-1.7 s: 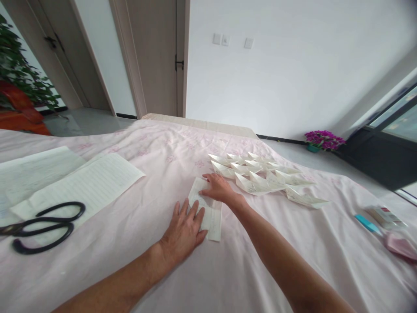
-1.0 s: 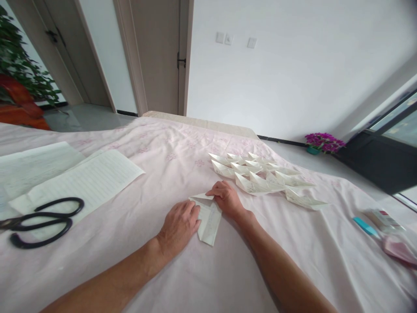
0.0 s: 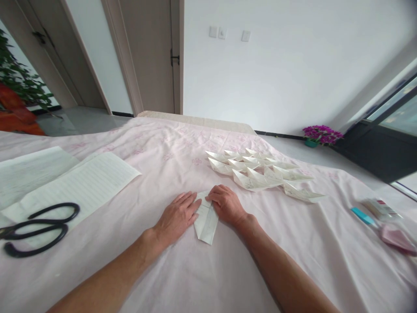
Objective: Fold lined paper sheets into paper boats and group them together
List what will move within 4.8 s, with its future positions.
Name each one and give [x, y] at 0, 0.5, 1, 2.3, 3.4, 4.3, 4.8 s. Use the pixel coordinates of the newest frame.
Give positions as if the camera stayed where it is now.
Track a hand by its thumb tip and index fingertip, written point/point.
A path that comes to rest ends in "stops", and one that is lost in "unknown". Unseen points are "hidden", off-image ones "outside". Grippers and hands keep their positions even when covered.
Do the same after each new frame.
folded lined paper sheet: [205, 216] [207, 216] [204, 207] [204, 201] [204, 201] [204, 192] [206, 190]
left hand: [195, 213]/[202, 202] [199, 219]/[203, 206] [192, 216]/[204, 204] [190, 209]/[202, 204] [191, 209]/[202, 204] [205, 188]/[201, 185] [188, 191]/[197, 182]
right hand: [213, 200]/[207, 203] [211, 205]/[209, 190] [224, 201]/[217, 191] [220, 199]/[215, 200] [219, 191]/[222, 190] [210, 201]/[215, 183] [221, 194]/[215, 194]

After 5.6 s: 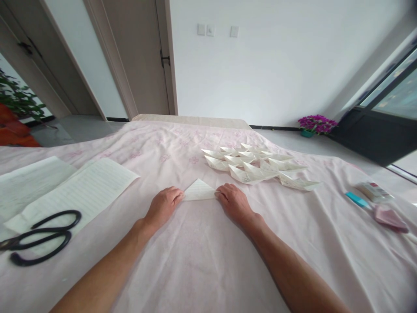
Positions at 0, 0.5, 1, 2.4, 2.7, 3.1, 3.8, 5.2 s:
folded lined paper sheet: [199, 191] [199, 191] [200, 189] [207, 207] [208, 206] [208, 204] [209, 194] [208, 195]
left hand: [183, 195]/[183, 200] [180, 196]/[186, 188] [198, 212]/[203, 198] [204, 198]/[200, 208] [204, 198]/[205, 204] [204, 201]/[205, 206] [201, 200]/[207, 196] [201, 197]/[207, 190]
right hand: [218, 193]/[218, 197] [219, 192]/[217, 191] [200, 213]/[197, 194] [218, 191]/[221, 192] [219, 191]/[219, 193] [217, 192]/[217, 190] [214, 192]/[216, 188] [215, 194]/[215, 196]

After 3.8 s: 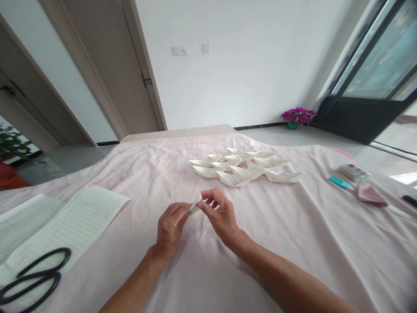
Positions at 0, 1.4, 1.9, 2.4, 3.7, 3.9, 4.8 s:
folded lined paper sheet: [195, 205] [194, 206] [200, 195] [196, 196] [196, 193] stops
left hand: [189, 212]/[194, 207] [190, 209]/[194, 201] [185, 206]/[194, 201] [191, 212]/[193, 208] [181, 209]/[184, 203] [180, 211]/[183, 206] [180, 211]/[184, 202]
right hand: [199, 202]/[200, 197] [200, 204]/[200, 205] [197, 209]/[200, 213] [194, 209]/[196, 213] [190, 211]/[188, 213] [195, 210]/[190, 211] [188, 206]/[183, 205]

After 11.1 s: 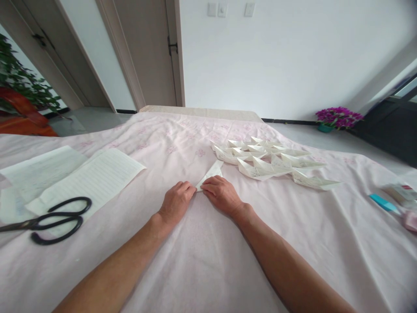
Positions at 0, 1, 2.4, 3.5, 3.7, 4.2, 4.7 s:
left hand: [192, 193]/[194, 194] [189, 189]/[192, 183] [194, 184]/[194, 186] [194, 189]/[193, 191] [191, 190]/[192, 191] [190, 191]/[193, 189] [187, 191]/[191, 188]
right hand: [205, 191]/[201, 190] [196, 181]/[199, 184] [200, 184]/[198, 184] [203, 187]/[200, 188] [202, 186]/[200, 187] [198, 187]/[199, 188] [196, 187]/[199, 189]

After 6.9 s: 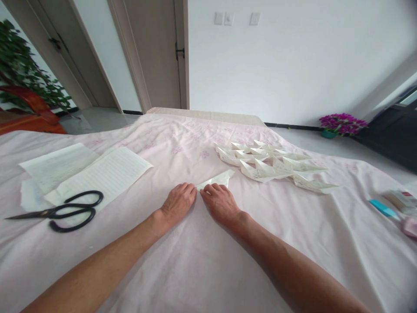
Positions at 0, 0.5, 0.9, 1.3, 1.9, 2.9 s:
folded lined paper sheet: [218, 181] [219, 181] [215, 179] [200, 185] stops
left hand: [192, 195]/[194, 195] [202, 187]/[198, 182] [193, 184]/[191, 188] [180, 184]/[179, 188] [177, 187]/[183, 186] [201, 197]/[210, 192]
right hand: [208, 198]/[203, 196] [211, 201]/[206, 198] [219, 198]/[210, 197] [213, 197]/[211, 182] [207, 197]/[207, 198] [207, 197]/[207, 200]

